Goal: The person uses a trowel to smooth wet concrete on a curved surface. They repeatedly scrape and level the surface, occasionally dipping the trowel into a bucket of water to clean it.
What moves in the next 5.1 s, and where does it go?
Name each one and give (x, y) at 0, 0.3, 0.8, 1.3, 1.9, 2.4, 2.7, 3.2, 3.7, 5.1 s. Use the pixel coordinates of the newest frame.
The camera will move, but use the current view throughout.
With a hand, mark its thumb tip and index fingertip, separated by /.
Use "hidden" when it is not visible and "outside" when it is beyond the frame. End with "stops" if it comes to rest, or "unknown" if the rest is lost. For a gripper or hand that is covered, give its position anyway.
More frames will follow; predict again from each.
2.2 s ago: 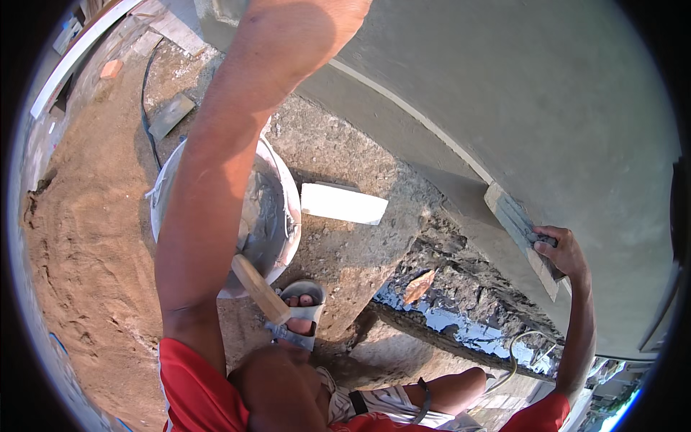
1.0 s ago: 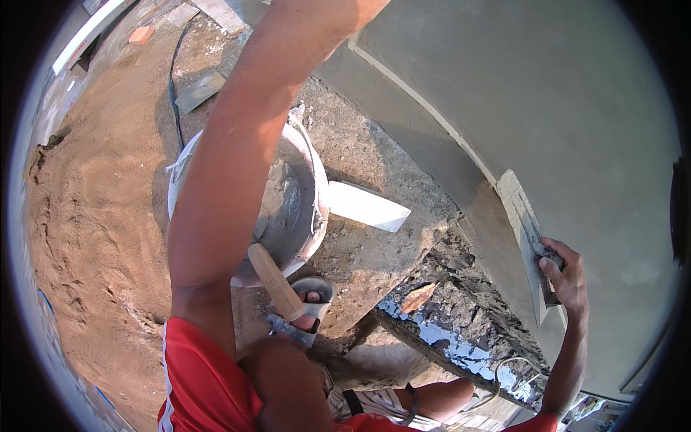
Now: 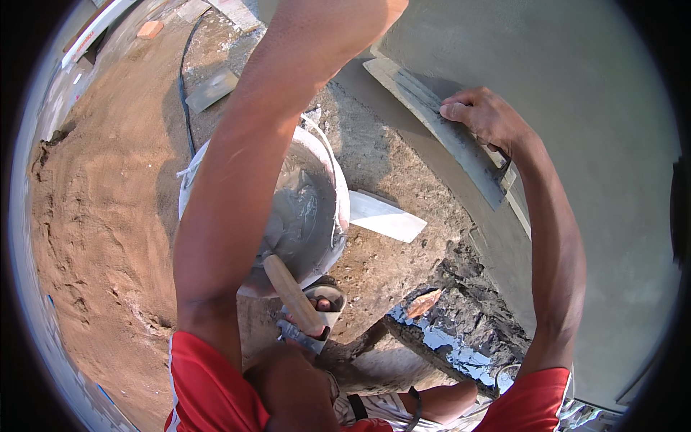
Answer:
steel finishing trowel: (445, 126) (489, 188) (543, 286) (484, 209) (503, 243) (512, 240) (482, 162) (494, 165) (508, 175) (538, 226)
left hand: outside outside (550, 54)/(532, 23) (575, 80)/(566, 52) (561, 53)/(540, 21) (578, 58)/(547, 16) (590, 68)/(571, 29) outside outside outside
right hand: (443, 112)/(446, 108) (502, 186)/(502, 176) (550, 298)/(553, 282) (476, 237)/(498, 207) (496, 272)/(511, 244) (505, 260)/(512, 230) (479, 183)/(483, 144) (498, 196)/(493, 157) (509, 194)/(498, 160) (536, 245)/(530, 221)

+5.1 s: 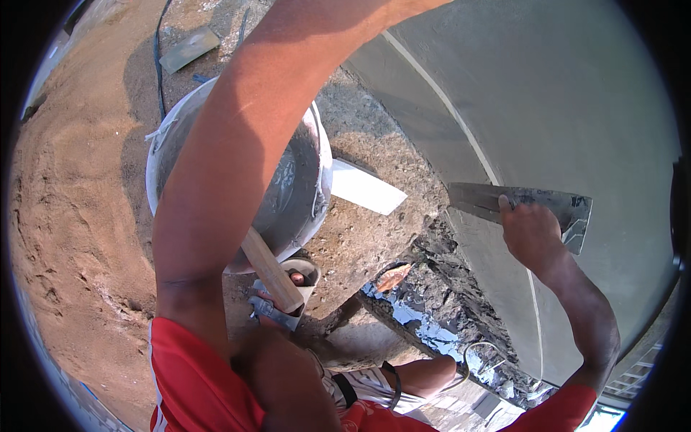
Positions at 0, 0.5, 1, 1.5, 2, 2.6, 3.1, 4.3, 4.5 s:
steel finishing trowel: (518, 208) (526, 238) (498, 217) (491, 274) (486, 251) (497, 232) (520, 301) (510, 267) (514, 277)
left hand: outside (564, 48)/(544, 25) (571, 83)/(551, 48) (576, 65)/(564, 37) (576, 106)/(570, 80) (587, 155)/(589, 130) (581, 155)/(585, 135) (563, 190)/(615, 204) (565, 193)/(616, 204)
right hand: (516, 227)/(510, 203) (522, 254)/(519, 234) (497, 242)/(506, 211) (484, 287)/(491, 264) (482, 268)/(491, 242) (505, 239)/(506, 223) (527, 312)/(529, 302) (515, 276)/(518, 264) (518, 287)/(522, 273)

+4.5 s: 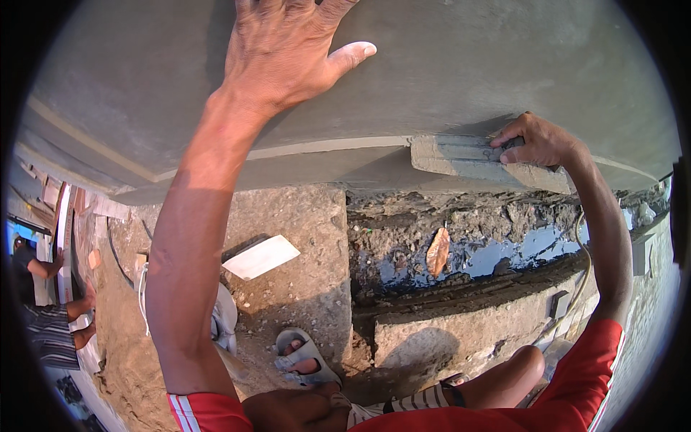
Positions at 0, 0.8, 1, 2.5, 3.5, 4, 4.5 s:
steel finishing trowel: (490, 160) (467, 163) (516, 163) (503, 160) (472, 173) (472, 178) (407, 163)
right hand: (505, 164)/(496, 145) (482, 165)/(476, 145) (531, 170)/(524, 151) (519, 167)/(511, 145) (482, 187)/(468, 164) (479, 190)/(465, 165) (430, 166)/(422, 147)

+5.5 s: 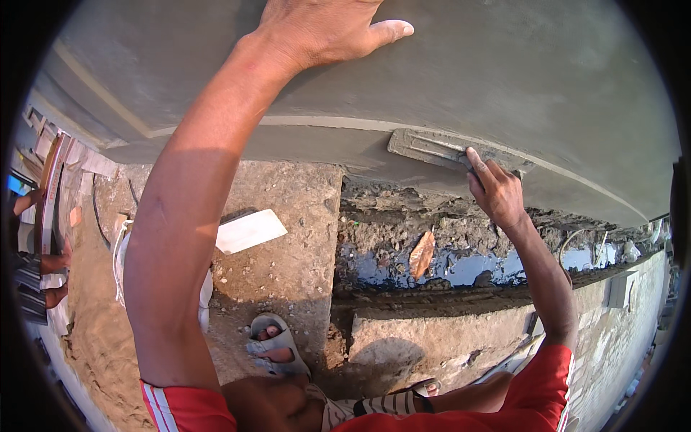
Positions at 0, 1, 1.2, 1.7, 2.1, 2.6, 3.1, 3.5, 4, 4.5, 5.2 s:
steel finishing trowel: (460, 156) (436, 162) (394, 140) (386, 142) (386, 171) (498, 175) (509, 191) (502, 189) (510, 209) (493, 168) (562, 198)
left hand: (385, 24)/outside (421, 34)/outside (420, 32)/outside (419, 25)/outside (423, 30)/outside (379, 20)/outside (402, 36)/outside unknown
right hand: (474, 181)/(470, 150) (457, 190)/(441, 157) (424, 174)/(403, 139) (410, 171)/(388, 137) (423, 183)/(414, 155) (510, 181)/(505, 161) (521, 209)/(519, 179) (507, 201)/(503, 177) (517, 223)/(514, 203) (504, 173)/(499, 152) (574, 207)/(568, 185)

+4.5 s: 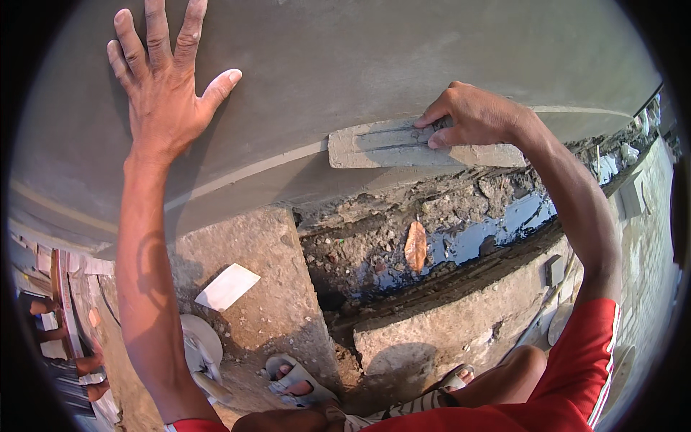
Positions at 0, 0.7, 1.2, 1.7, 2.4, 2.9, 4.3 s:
steel finishing trowel: (423, 144) (517, 139) (506, 130) (500, 123) (545, 128) (496, 130) (524, 129)
right hand: (435, 144)/(424, 124) (534, 142)/(519, 122) (522, 131)/(509, 114) (513, 127)/(496, 108) (558, 131)/(542, 113) (508, 131)/(494, 115) (536, 131)/(521, 115)

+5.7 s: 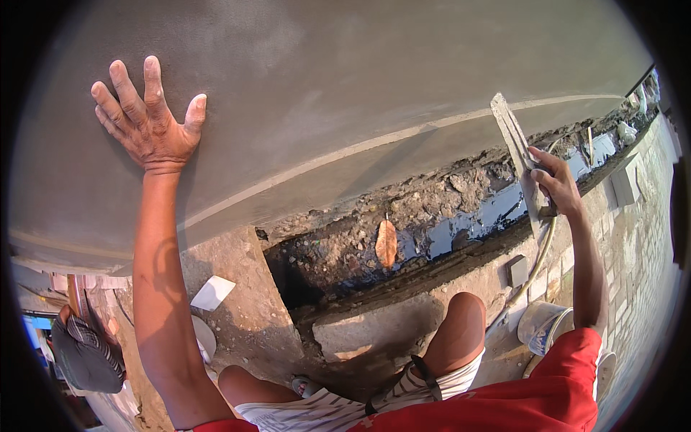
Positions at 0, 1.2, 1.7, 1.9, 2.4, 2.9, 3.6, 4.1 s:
steel finishing trowel: (520, 164) (377, 160) (380, 150) (350, 207) (354, 206) (361, 195) (421, 145) (424, 149)
right hand: (534, 172)/(530, 148) (386, 162)/(389, 155) (386, 156)/(387, 150) (362, 200)/(362, 196) (367, 204)/(367, 202) (377, 193)/(377, 196) (430, 153)/(434, 146) (434, 157)/(439, 149)

